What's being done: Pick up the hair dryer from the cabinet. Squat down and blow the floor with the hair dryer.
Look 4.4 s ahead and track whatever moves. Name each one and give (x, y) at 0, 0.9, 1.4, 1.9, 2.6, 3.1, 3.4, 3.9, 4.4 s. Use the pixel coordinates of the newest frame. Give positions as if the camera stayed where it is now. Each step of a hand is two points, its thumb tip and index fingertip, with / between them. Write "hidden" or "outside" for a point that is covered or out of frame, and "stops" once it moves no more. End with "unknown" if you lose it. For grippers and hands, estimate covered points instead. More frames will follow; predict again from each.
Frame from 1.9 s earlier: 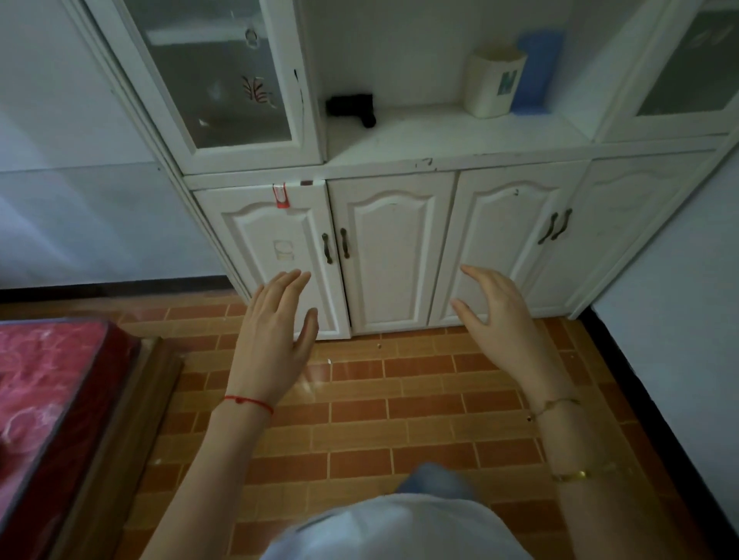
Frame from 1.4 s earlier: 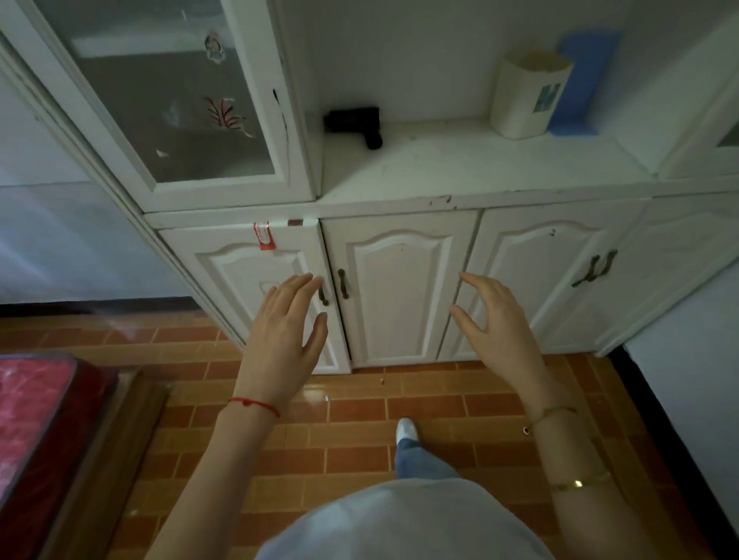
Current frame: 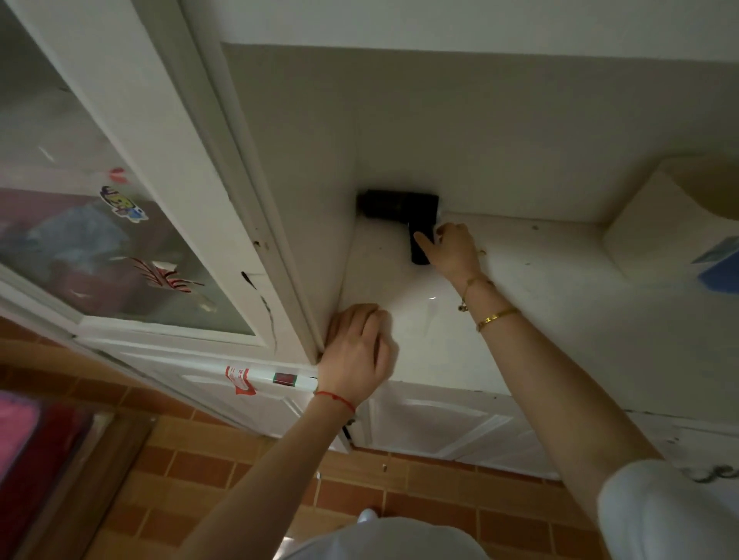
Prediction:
black handheld hair dryer: (410, 211) (414, 204) (488, 258) (664, 456) outside outside outside outside outside
left hand: (380, 339)/(382, 325) (379, 340)/(381, 322) (381, 343)/(380, 331) (462, 410)/(472, 399) outside outside outside outside outside
right hand: (414, 234)/(431, 244) (415, 222)/(415, 222) (483, 271)/(475, 271) (619, 462)/(611, 457) outside outside outside outside outside

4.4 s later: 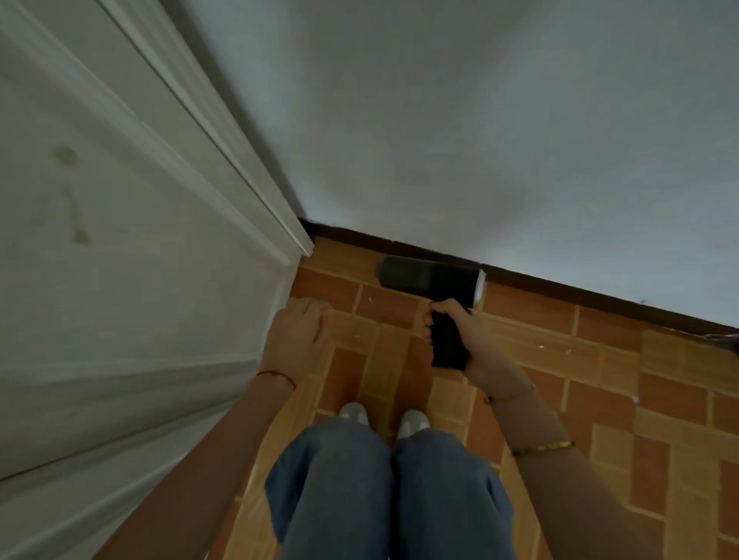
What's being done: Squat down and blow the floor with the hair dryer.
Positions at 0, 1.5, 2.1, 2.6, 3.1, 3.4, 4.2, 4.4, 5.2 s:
black handheld hair dryer: (440, 285) (390, 296) (373, 297) (367, 316) (344, 282) (327, 275) (309, 277) (303, 295) (314, 276)
left hand: (321, 317)/(325, 317) (330, 331)/(327, 317) stops
right hand: (426, 306)/(427, 310) (383, 304)/(391, 311) (365, 307)/(374, 298) (362, 328)/(367, 314) (338, 292)/(346, 279) (323, 284)/(331, 281) (304, 288)/(309, 280) (300, 305)/(309, 306) (308, 284)/(316, 289)

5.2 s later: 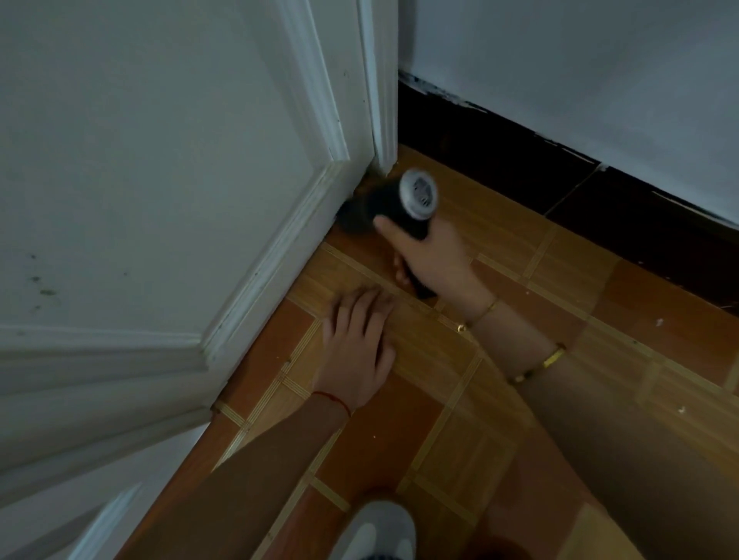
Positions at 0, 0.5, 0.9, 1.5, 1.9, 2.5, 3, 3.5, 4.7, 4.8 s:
black handheld hair dryer: (395, 207) (443, 182) (450, 166) (483, 178) (574, 226) (625, 259) (565, 221) (482, 179) (612, 290) (610, 293)
right hand: (377, 220)/(389, 239) (421, 193)/(444, 188) (425, 177)/(453, 160) (458, 188)/(494, 167) (540, 235)/(570, 225) (588, 268)/(611, 260) (537, 230)/(569, 210) (459, 188)/(490, 166) (584, 303)/(611, 290) (585, 307)/(609, 299)

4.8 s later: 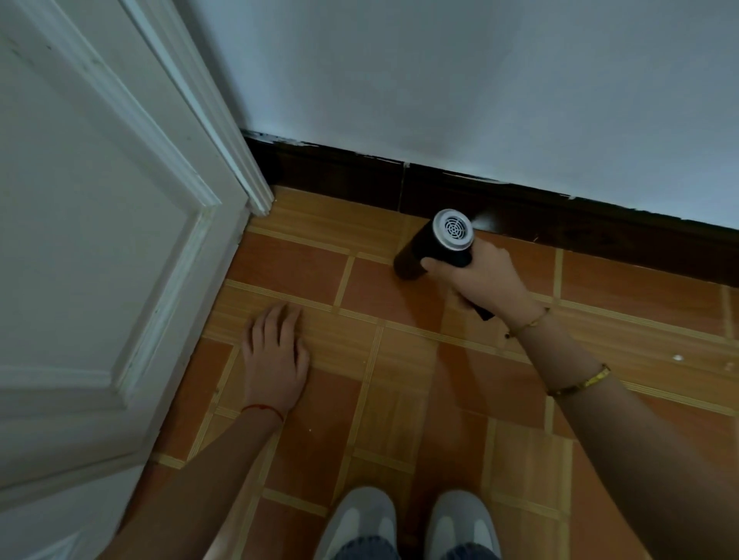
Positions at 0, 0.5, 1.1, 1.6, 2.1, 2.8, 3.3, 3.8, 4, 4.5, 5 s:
black handheld hair dryer: (438, 245) (468, 247) (382, 338) (358, 371) (429, 312) (486, 251) (543, 239) (550, 249) (561, 250) (597, 259) (590, 301)
left hand: (297, 339)/(293, 313) (299, 340)/(293, 314) (300, 340)/(294, 314) (299, 341)/(292, 314) (327, 325)/(326, 300) (382, 307)/(379, 282) stops
right hand: (423, 259)/(442, 250) (448, 261)/(472, 249) (374, 358)/(378, 331) (352, 394)/(354, 367) (412, 332)/(431, 310) (464, 263)/(495, 240) (520, 245)/(550, 236) (531, 264)/(550, 266) (539, 261)/(569, 253) (573, 263)/(603, 260) (575, 320)/(592, 312)

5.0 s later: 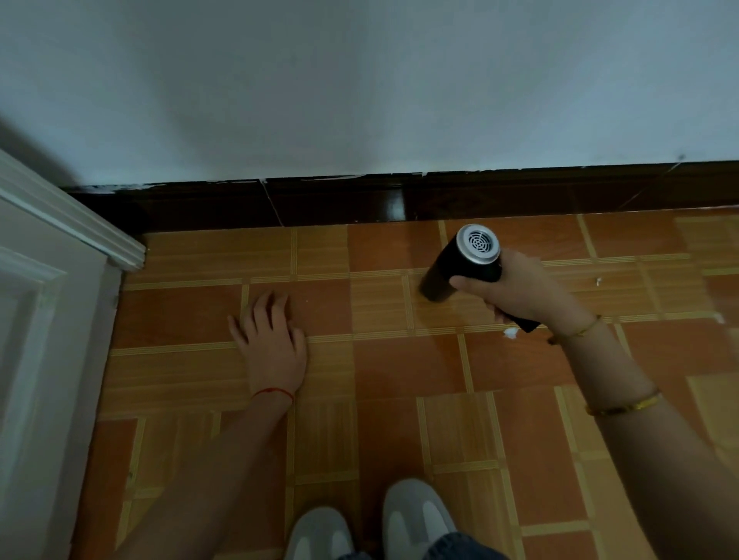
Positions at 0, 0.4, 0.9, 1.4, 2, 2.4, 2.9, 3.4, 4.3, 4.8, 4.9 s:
black handheld hair dryer: (463, 261) (429, 245) (459, 226) (495, 218) (499, 225) (519, 229) (530, 248) (553, 275) (516, 232) (530, 220) (560, 218)
left hand: (290, 326)/(280, 301) (315, 326)/(312, 300) (356, 324)/(350, 299) (357, 326)/(350, 300) (357, 326)/(350, 300) (361, 326)/(348, 299) (416, 339)/(410, 312) (444, 327)/(430, 300) stops
right hand: (455, 282)/(469, 270) (415, 264)/(434, 239) (435, 236)/(467, 218) (471, 227)/(510, 212) (483, 243)/(504, 219) (508, 249)/(526, 221) (530, 266)/(530, 243) (556, 295)/(547, 266) (506, 247)/(523, 216) (518, 233)/(542, 207) (545, 229)/(570, 209)

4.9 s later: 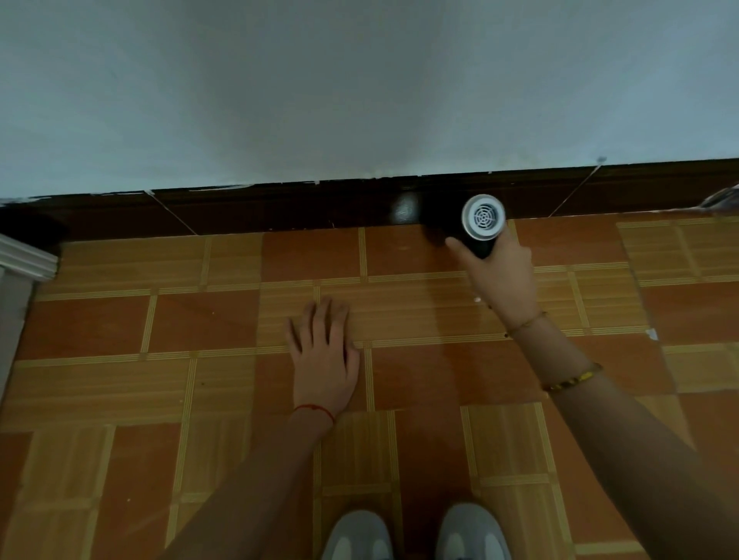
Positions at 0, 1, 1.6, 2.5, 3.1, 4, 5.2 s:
black handheld hair dryer: (469, 226) (528, 229) (524, 271) (574, 278) (562, 236) (550, 218) (546, 219)
left hand: (348, 342)/(342, 308) (348, 342)/(341, 310) (348, 343)/(341, 308) (425, 332)/(422, 298) (425, 335)/(424, 298) (426, 333)/(420, 300) (444, 314)/(430, 285)
right hand: (448, 239)/(484, 215) (504, 240)/(540, 219) (512, 293)/(528, 277) (553, 293)/(577, 278) (541, 249)/(574, 223) (537, 233)/(560, 206) (537, 237)/(544, 208)

